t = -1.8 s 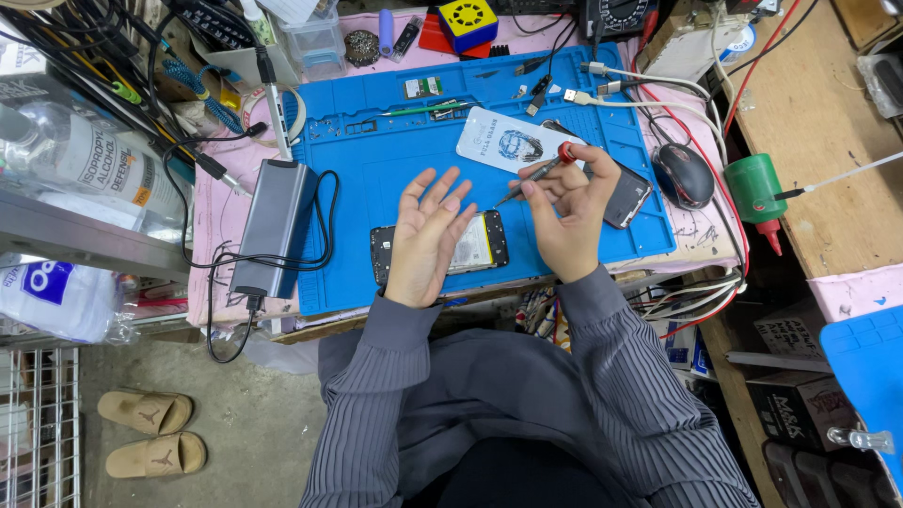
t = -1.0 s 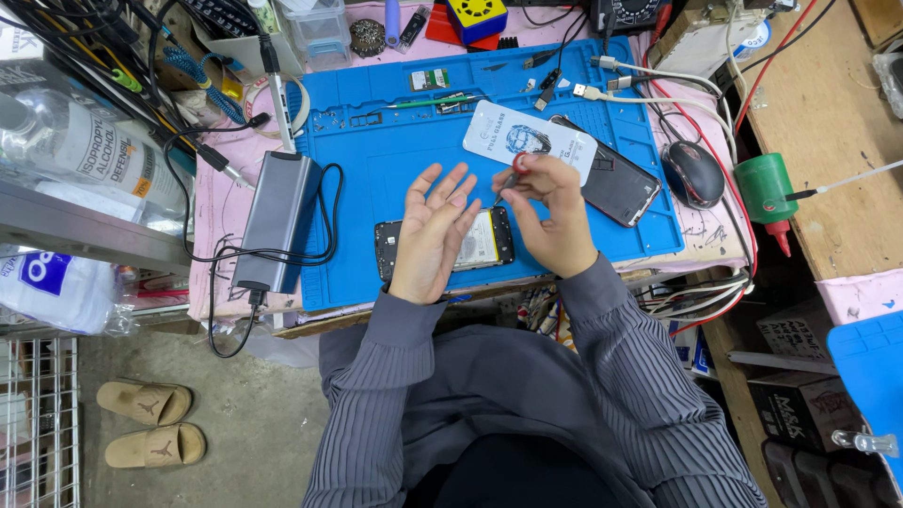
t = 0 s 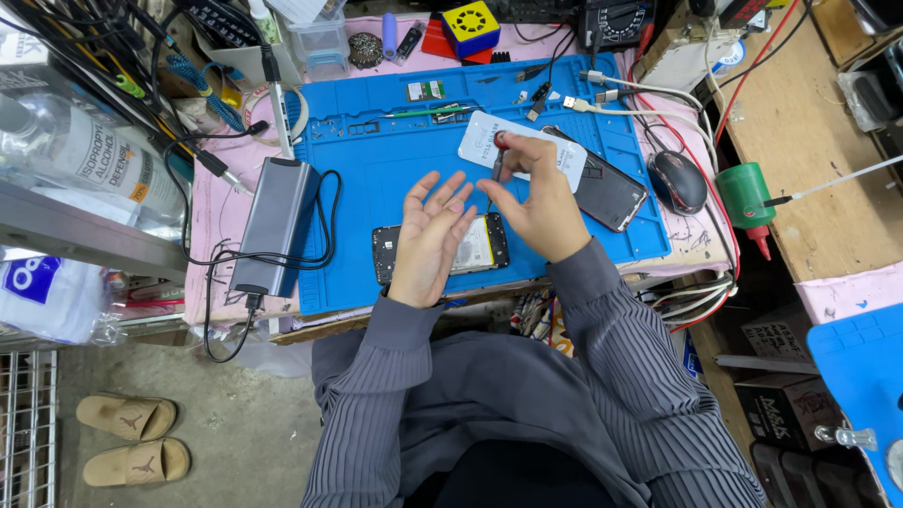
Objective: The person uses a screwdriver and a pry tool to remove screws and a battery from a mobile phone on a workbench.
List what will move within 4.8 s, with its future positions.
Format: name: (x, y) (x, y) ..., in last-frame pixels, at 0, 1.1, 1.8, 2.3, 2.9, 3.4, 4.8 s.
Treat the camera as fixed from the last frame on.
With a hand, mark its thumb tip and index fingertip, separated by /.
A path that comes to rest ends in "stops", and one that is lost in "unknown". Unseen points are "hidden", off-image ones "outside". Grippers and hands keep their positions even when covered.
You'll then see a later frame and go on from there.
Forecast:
precision screwdriver with red cap: (497, 167) (492, 177) (492, 181) (497, 177) (504, 177) (496, 176) (515, 173)
left hand: (455, 205)/(439, 172) (459, 207)/(448, 174) (475, 211)/(463, 181) (494, 199)/(485, 190) (495, 201)/(490, 191) (494, 209)/(489, 191) (322, 116)/(314, 117)
right hand: (484, 186)/(506, 139) (494, 188)/(503, 154) (476, 188)/(502, 160) (482, 181)/(503, 158) (494, 176)/(516, 160) (499, 188)/(505, 159) (508, 173)/(537, 153)

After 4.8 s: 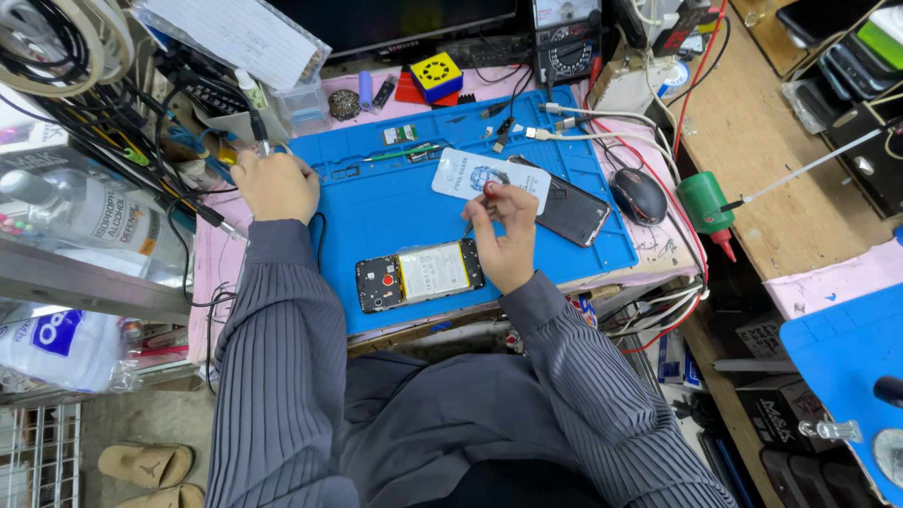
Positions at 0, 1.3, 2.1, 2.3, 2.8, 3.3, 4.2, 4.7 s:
precision screwdriver with red cap: (478, 209) (480, 203) (499, 198) (499, 198) (498, 200) (497, 199) (508, 198) (495, 216)
left hand: (311, 174)/(303, 175) (323, 163)/(324, 166) (429, 223)/(439, 228) (433, 224)/(441, 230) (433, 222)/(441, 230) (434, 224)/(444, 228) (436, 224)/(445, 229) (448, 235)/(444, 231)
right hand: (473, 209)/(495, 189) (474, 218)/(495, 180) (494, 206)/(541, 176) (493, 206)/(539, 175) (492, 207)/(538, 177) (491, 208)/(538, 176) (503, 203)/(551, 173) (487, 232)/(518, 185)

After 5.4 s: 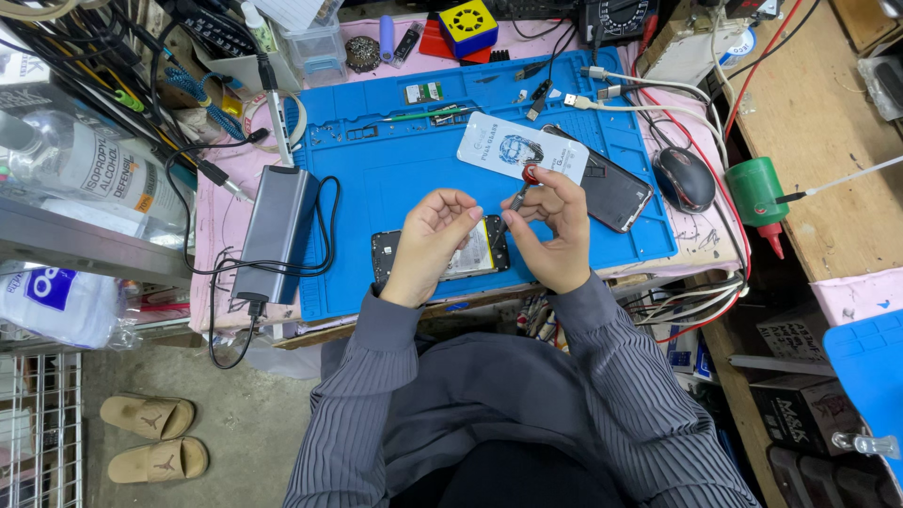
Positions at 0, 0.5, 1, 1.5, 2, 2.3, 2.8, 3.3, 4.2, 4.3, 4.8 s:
precision screwdriver with red cap: (518, 198) (517, 209) (508, 213) (493, 212) (502, 208) (501, 206) (498, 207) (501, 216) (509, 225) (510, 226) (546, 221)
left hand: (476, 212)/(473, 207) (476, 213)/(472, 209) (480, 216)/(476, 209) (488, 239)/(487, 220) (499, 241)/(499, 222) (497, 244)/(476, 177) (491, 235)/(487, 204) (477, 225)/(470, 185) (473, 223)/(474, 196) (474, 224)/(475, 197) (479, 252)/(478, 218)
right hand: (507, 217)/(539, 172) (506, 224)/(537, 186) (498, 230)/(516, 196) (475, 231)/(491, 194) (493, 224)/(507, 194) (492, 217)/(504, 192) (497, 215)/(507, 195) (501, 231)/(511, 208) (496, 232)/(519, 215) (497, 231)/(521, 217) (542, 203)/(589, 192)

